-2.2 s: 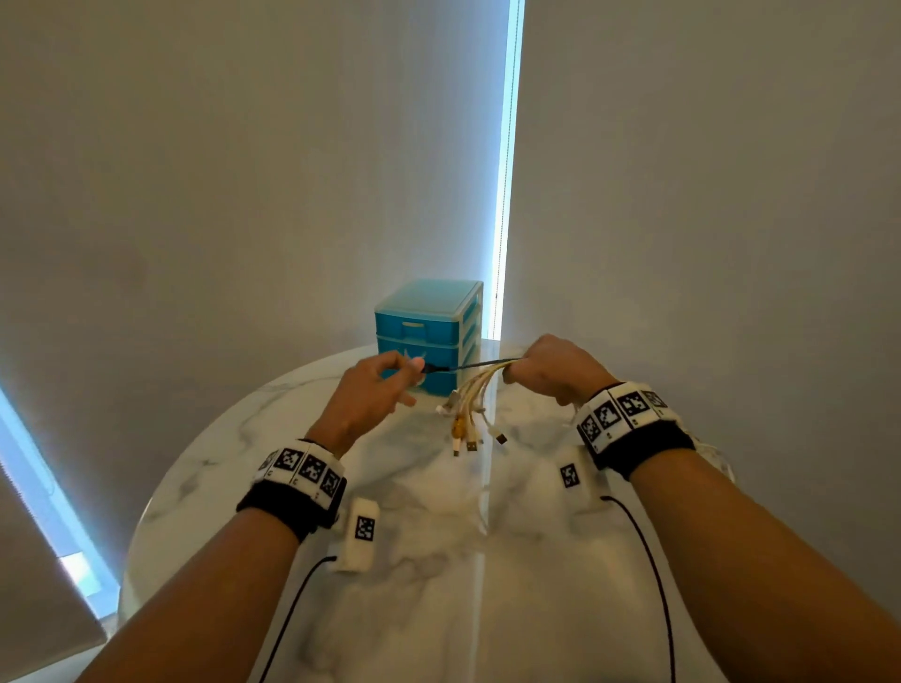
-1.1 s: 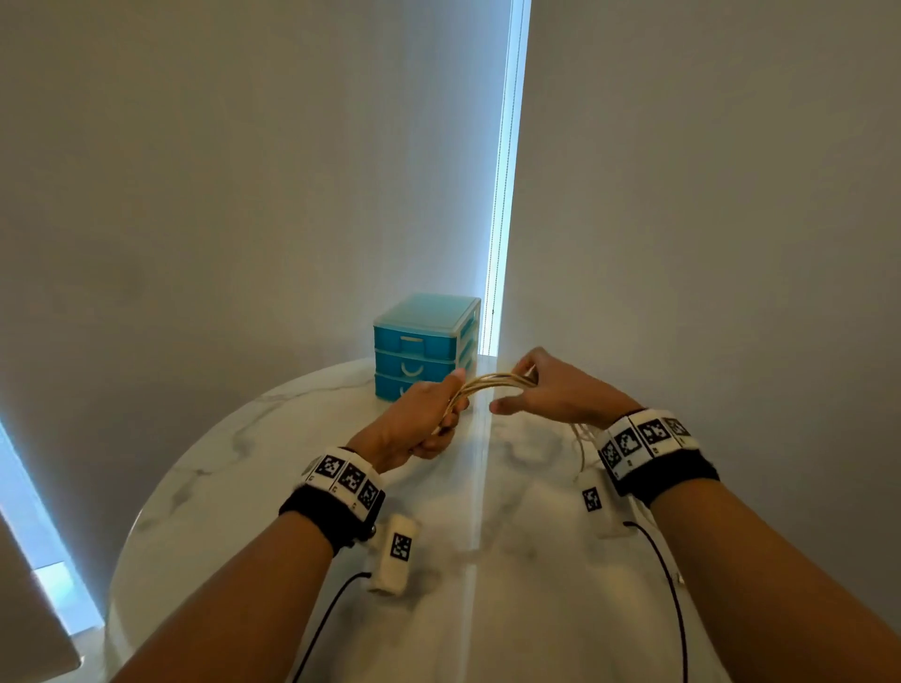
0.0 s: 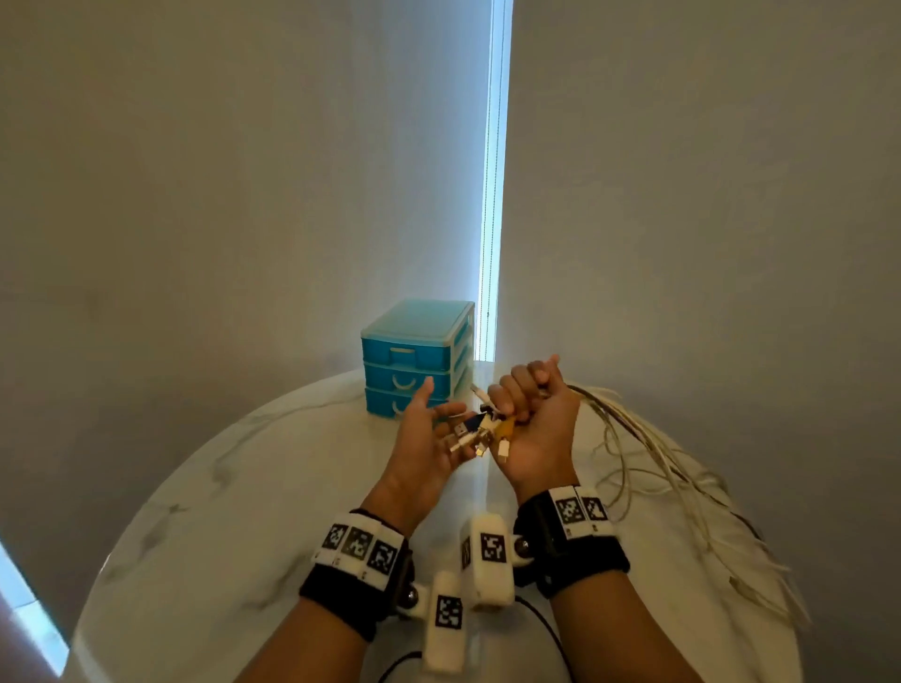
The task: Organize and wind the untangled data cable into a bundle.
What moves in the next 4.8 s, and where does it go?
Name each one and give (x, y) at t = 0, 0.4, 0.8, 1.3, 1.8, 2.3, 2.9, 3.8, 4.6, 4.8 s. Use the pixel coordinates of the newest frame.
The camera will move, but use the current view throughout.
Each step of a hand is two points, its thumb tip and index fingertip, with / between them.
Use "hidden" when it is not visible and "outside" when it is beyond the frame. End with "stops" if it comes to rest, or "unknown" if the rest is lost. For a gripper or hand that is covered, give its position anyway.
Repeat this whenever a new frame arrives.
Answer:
bundle of white and dark data cables: (594, 403) (583, 425) (619, 425) (604, 417) (612, 418) (600, 417) (613, 422) (606, 422) (598, 425) (597, 426)
left hand: (433, 379)/(469, 409) (431, 375)/(480, 397) (439, 368)/(491, 383) (443, 362)/(501, 385) (450, 368)/(491, 385) (507, 416)/(498, 425) (529, 435)/(517, 426) (533, 422)/(526, 407) (528, 419)/(513, 409) (518, 425)/(512, 416)
right hand: (551, 353)/(537, 383) (509, 363)/(521, 419) (579, 356)/(563, 414) (538, 348)/(542, 418) (549, 346)/(541, 414) (582, 363)/(532, 367) (590, 366)/(547, 375) (570, 373)/(520, 357) (563, 376)/(518, 358) (551, 378)/(509, 366)

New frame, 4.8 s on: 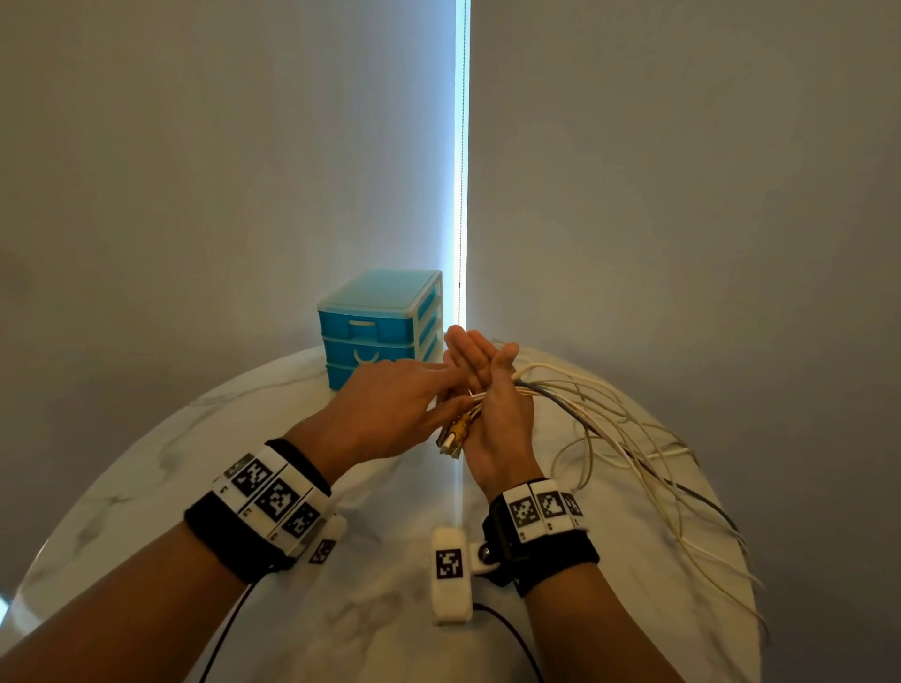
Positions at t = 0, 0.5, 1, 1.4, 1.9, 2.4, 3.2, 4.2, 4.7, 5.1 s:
bundle of white and dark data cables: (560, 396) (576, 410) (588, 402) (601, 401) (590, 399) (463, 369) (358, 253) (366, 361) (411, 400) (396, 415)
left hand: (476, 398)/(472, 388) (450, 360)/(459, 395) (466, 382)/(478, 416) (455, 422)/(451, 387) (450, 418)/(484, 393) (516, 299)/(560, 314) (364, 223)/(342, 299) (368, 311)/(386, 373) (402, 359)/(399, 403) (391, 368)/(387, 420)
right hand: (513, 347)/(470, 336) (534, 348)/(508, 381) (528, 333)/(516, 374) (543, 331)/(536, 369) (521, 332)/(521, 372) (419, 434)/(453, 429) (445, 66)/(422, 149) (403, 337)/(393, 368) (421, 389)/(404, 422) (399, 389)/(383, 426)

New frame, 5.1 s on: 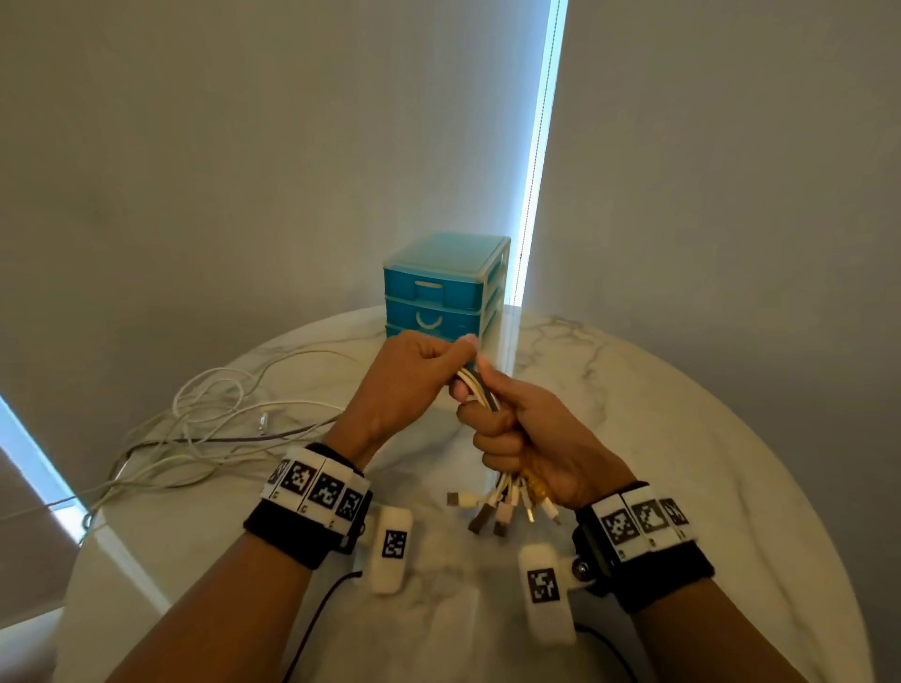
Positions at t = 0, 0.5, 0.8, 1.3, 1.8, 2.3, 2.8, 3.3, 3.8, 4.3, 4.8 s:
bundle of white and dark data cables: (473, 383) (484, 332) (493, 343) (500, 385) (505, 383) (514, 367) (513, 377) (522, 389) (552, 389) (545, 382) (528, 389)
left hand: (471, 333)/(459, 387) (455, 332)/(449, 388) (473, 336)/(464, 394) (499, 344)/(489, 356) (548, 363)/(583, 348) (574, 332)/(581, 324) (573, 333)/(588, 325) (592, 342)/(619, 342) (550, 436)/(482, 329) (569, 393)/(545, 399) (531, 416)/(528, 424)
right hand: (479, 355)/(462, 393) (564, 327)/(519, 326) (520, 333)/(502, 376) (507, 350)/(505, 391) (501, 350)/(483, 371) (490, 358)/(481, 379) (466, 377)/(448, 403) (489, 359)/(461, 414) (536, 339)/(490, 341) (566, 326)/(527, 312) (518, 331)/(514, 331)

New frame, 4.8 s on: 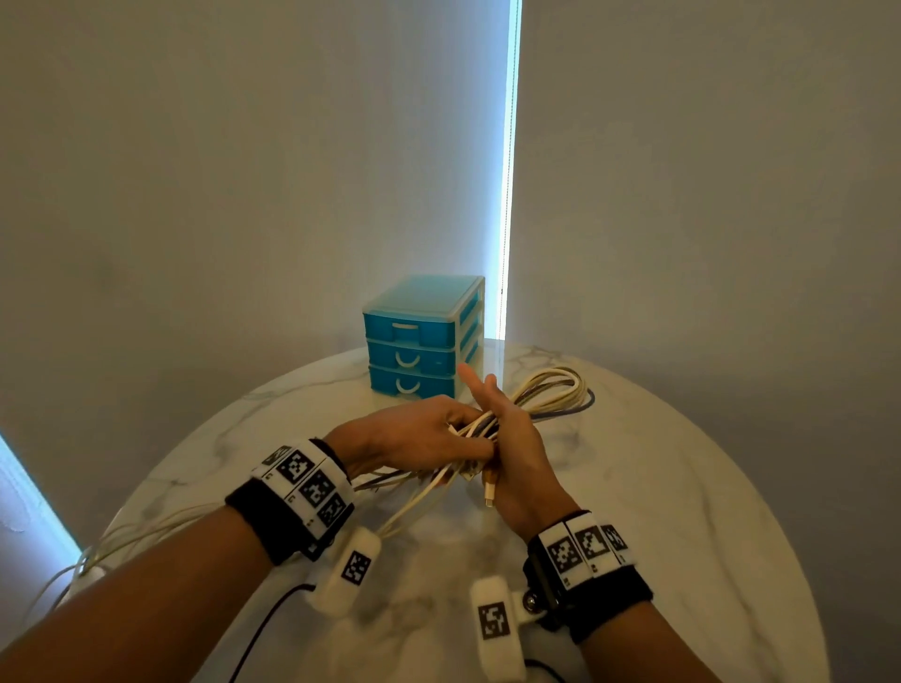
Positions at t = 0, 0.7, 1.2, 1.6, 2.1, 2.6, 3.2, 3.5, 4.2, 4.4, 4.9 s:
bundle of white and dark data cables: (490, 421) (493, 433) (490, 437) (490, 454) (489, 448) (496, 448) (498, 438) (497, 436) (461, 439) (459, 462) (495, 424)
left hand: (494, 447)/(493, 454) (499, 453)/(505, 452) (470, 489)/(480, 461) (455, 466)/(459, 444) (475, 462)/(476, 440) (477, 460)/(472, 456) (488, 455)/(461, 468) (460, 455)/(446, 463) (491, 354)/(457, 392) (543, 344)/(506, 375) (482, 412)/(517, 362)
right hand: (476, 368)/(476, 368) (537, 371)/(516, 410) (536, 371)/(508, 405) (538, 370)/(513, 408) (533, 363)/(513, 402) (544, 362)/(524, 397) (546, 380)/(548, 403) (541, 361)/(542, 393) (475, 353)/(441, 427) (434, 391)/(405, 439) (481, 461)/(473, 441)

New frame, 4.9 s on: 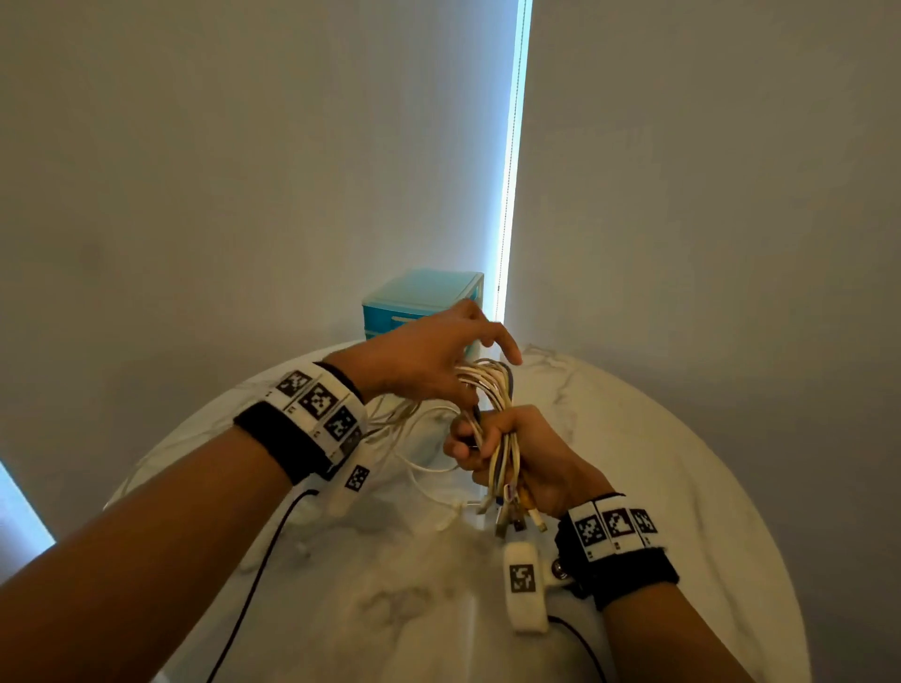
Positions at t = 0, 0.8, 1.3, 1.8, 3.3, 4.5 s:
bundle of white and dark data cables: (496, 420) (492, 411) (472, 417) (518, 388) (521, 410) (489, 395)
left hand: (483, 407)/(519, 359) (488, 364)/(513, 365) (464, 421)/(445, 449) (481, 374)/(495, 404) (503, 393)/(498, 392) (510, 357)/(498, 334)
right hand: (482, 455)/(474, 435) (440, 390)/(441, 422) (440, 425)/(455, 469) (520, 359)/(507, 416) (525, 354)/(496, 416) (435, 408)/(458, 424)

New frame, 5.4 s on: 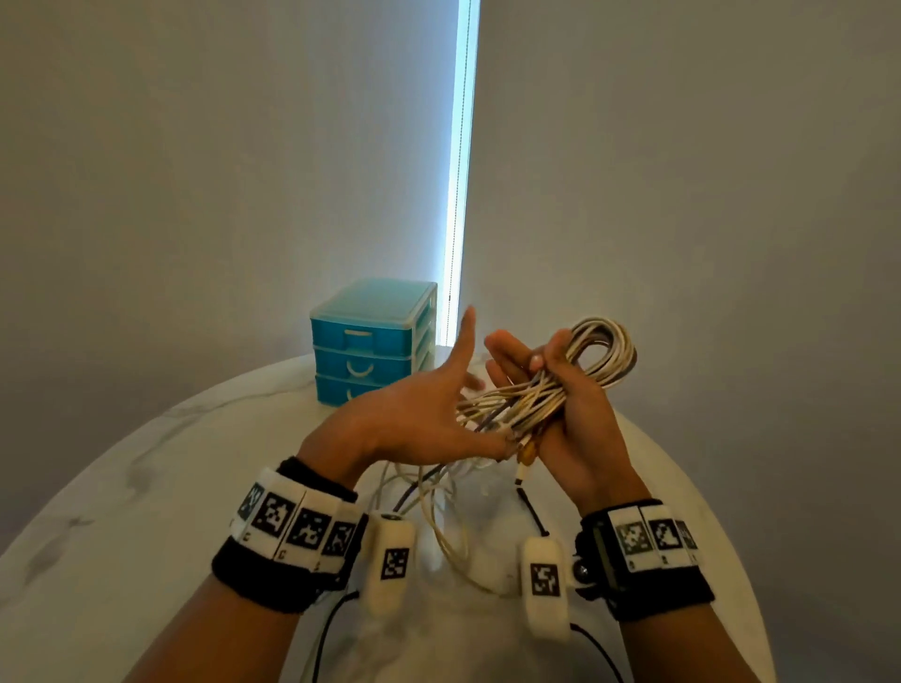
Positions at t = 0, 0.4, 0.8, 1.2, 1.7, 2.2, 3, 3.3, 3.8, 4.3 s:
bundle of white and dark data cables: (542, 397) (549, 404) (669, 390) (598, 377) (602, 378) (613, 382) (637, 395) (555, 390) (559, 389) (588, 394)
left hand: (519, 446)/(486, 306) (499, 422)/(489, 441) (365, 389)/(331, 399) (545, 453)/(531, 373) (451, 371)/(447, 359) (435, 382)/(424, 408) (363, 390)/(350, 395) (516, 467)/(538, 356) (474, 422)/(478, 391) (478, 409)/(475, 401)
right hand: (548, 341)/(528, 364) (570, 337)/(557, 360) (709, 321)/(712, 335) (664, 311)/(655, 350) (673, 324)/(680, 351) (695, 319)/(697, 360) (679, 336)/(681, 355) (603, 313)/(583, 356) (617, 325)/(604, 354) (636, 328)/(633, 351)

